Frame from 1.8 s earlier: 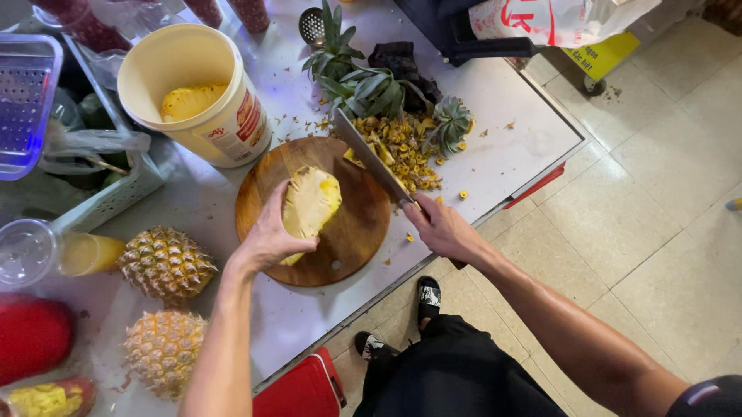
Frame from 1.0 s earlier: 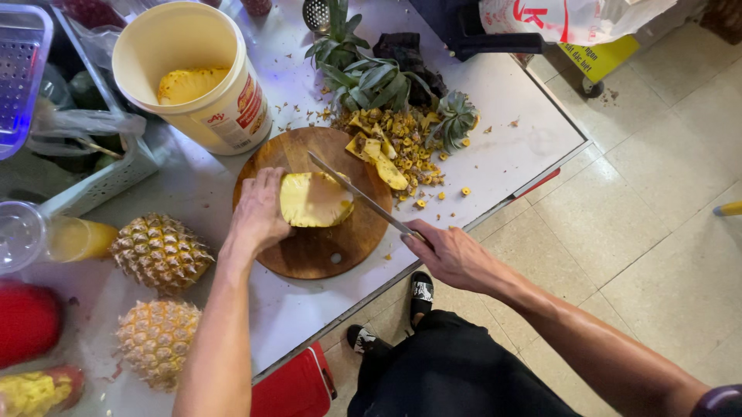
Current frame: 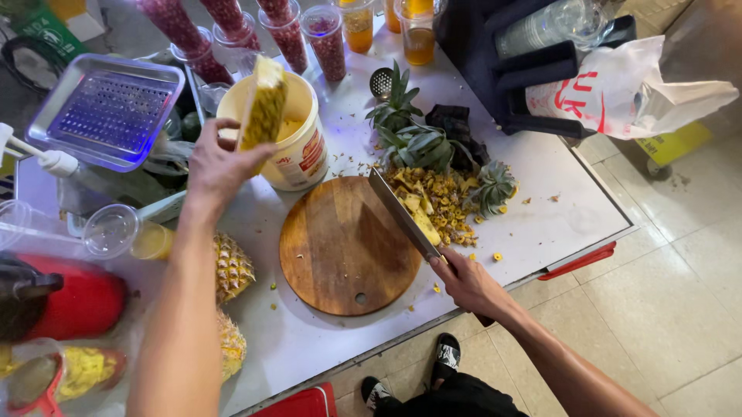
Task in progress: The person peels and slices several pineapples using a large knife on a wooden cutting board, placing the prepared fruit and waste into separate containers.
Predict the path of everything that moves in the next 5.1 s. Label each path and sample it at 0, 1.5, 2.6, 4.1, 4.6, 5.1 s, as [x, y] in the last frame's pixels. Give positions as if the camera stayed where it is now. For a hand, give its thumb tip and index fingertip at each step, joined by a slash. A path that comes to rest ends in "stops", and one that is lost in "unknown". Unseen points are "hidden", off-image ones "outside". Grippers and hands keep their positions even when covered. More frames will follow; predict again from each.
large cleaver knife: [406, 218] [400, 217] [387, 220] [407, 227] [406, 241] [406, 243]
peeled yellow pineapple: [263, 109] [276, 126] stops
greenish-brown crownless pineapple: [227, 266] [227, 266] [196, 262] [355, 234] [376, 258] [376, 235]
left hand: [272, 154]/[233, 125] [259, 139]/[256, 122] [211, 243]/[150, 246] [384, 254]/[327, 210] [393, 273]/[346, 226] [392, 259]/[350, 209]
right hand: [434, 261]/[440, 271] [427, 256]/[431, 260] [428, 253]/[432, 262] [435, 281]/[436, 260] [440, 296]/[440, 274] [441, 304]/[442, 284]

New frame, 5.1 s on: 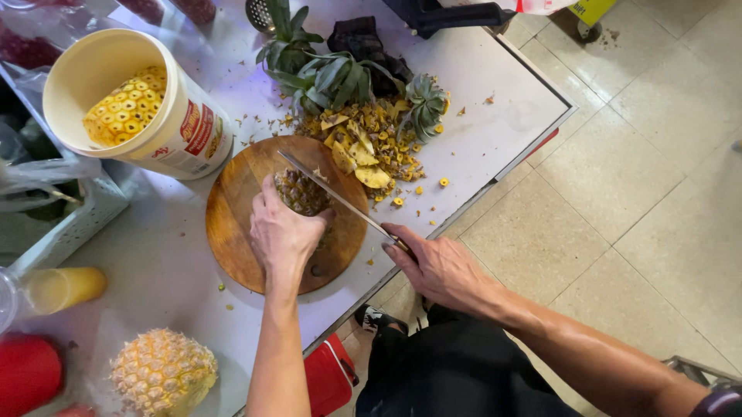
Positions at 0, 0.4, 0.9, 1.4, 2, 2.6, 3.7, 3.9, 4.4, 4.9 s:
large cleaver knife: [337, 197] [309, 186] [329, 207] [325, 209] [319, 215] [287, 197] [327, 191] [335, 204] [328, 201] [302, 192]
greenish-brown crownless pineapple: [301, 199] [290, 204] [278, 214] [280, 221] [272, 224] [272, 234] [293, 201] [288, 202] [281, 209] [272, 211]
left hand: [331, 215]/[267, 176] [318, 217]/[260, 179] [301, 222]/[251, 185] [296, 228]/[248, 191] [281, 232]/[243, 195] [278, 238]/[244, 200] [319, 207]/[253, 178] [319, 209]/[249, 178] [303, 213]/[245, 184] [278, 211]/[243, 187]
right hand: [392, 252]/[389, 227] [360, 233]/[358, 211] [379, 254]/[375, 233] [373, 256]/[367, 230] [380, 265]/[371, 236] [341, 240]/[339, 219] [378, 235]/[376, 213] [386, 252]/[382, 226] [371, 245]/[368, 231] [357, 240]/[357, 222]

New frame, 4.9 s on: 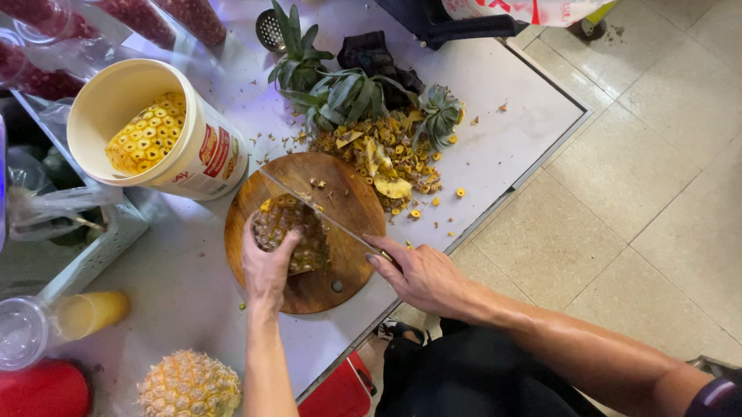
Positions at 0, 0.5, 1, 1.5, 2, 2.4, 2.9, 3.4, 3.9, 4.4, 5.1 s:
large cleaver knife: [319, 213] [308, 206] [331, 222] [369, 179] [336, 219] [335, 223] [323, 216] [294, 212] [328, 219] [313, 222] [334, 237]
greenish-brown crownless pineapple: [290, 233] [292, 237] [289, 238] [248, 251] [309, 225] [303, 230] [296, 242] [293, 244] [281, 250] [291, 239] [291, 247]
left hand: [296, 232]/[260, 210] [302, 236]/[261, 211] [292, 241]/[264, 213] [242, 234]/[224, 222] [334, 217]/[269, 207] [324, 221]/[275, 209] [299, 237]/[273, 218] [300, 239]/[266, 216] [272, 251]/[254, 225] [310, 234]/[250, 215] [310, 251]/[258, 218]
right hand: [376, 259]/[374, 240] [366, 257]/[362, 236] [370, 262]/[370, 256] [398, 227]/[404, 231] [394, 273]/[389, 239] [386, 269]/[381, 238] [382, 270]/[377, 242] [355, 261]/[350, 227] [370, 256]/[369, 249] [374, 270]/[369, 236] [387, 277]/[376, 242]

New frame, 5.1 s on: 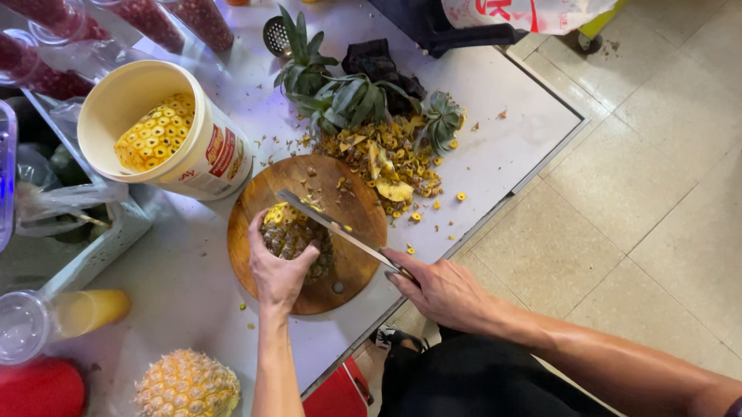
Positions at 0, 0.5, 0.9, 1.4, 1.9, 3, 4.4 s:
large cleaver knife: [337, 229] [316, 206] [340, 194] [330, 220] [320, 224] [329, 233] [367, 184]
greenish-brown crownless pineapple: [294, 237] [299, 246] [272, 261] [282, 247] [301, 237] [288, 258] [264, 259]
left hand: [313, 243]/[265, 208] [309, 256]/[275, 211] [265, 294]/[236, 230] [283, 260]/[257, 261] [327, 230]/[259, 217] [299, 264]/[258, 234] [280, 245]/[226, 234]
right hand: [387, 271]/[378, 237] [366, 250]/[359, 229] [375, 237]/[378, 236] [375, 257]/[373, 249] [380, 271]/[374, 238] [382, 276]/[376, 253] [400, 229]/[403, 219]

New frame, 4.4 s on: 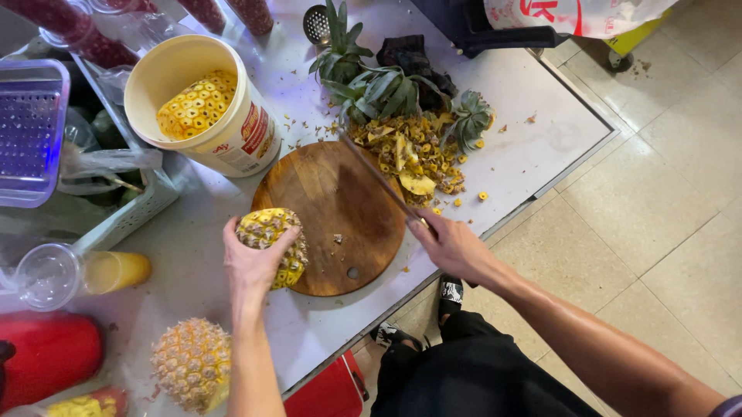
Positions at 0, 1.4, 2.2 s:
large cleaver knife: [379, 178] [330, 196] [381, 172]
greenish-brown crownless pineapple: [274, 246] [309, 227] [278, 230]
left hand: [291, 232]/[237, 219] [321, 226]/[276, 201] [261, 224]/[241, 205]
right hand: [410, 223]/[412, 216] [378, 248]/[372, 223] [404, 221]/[410, 225]

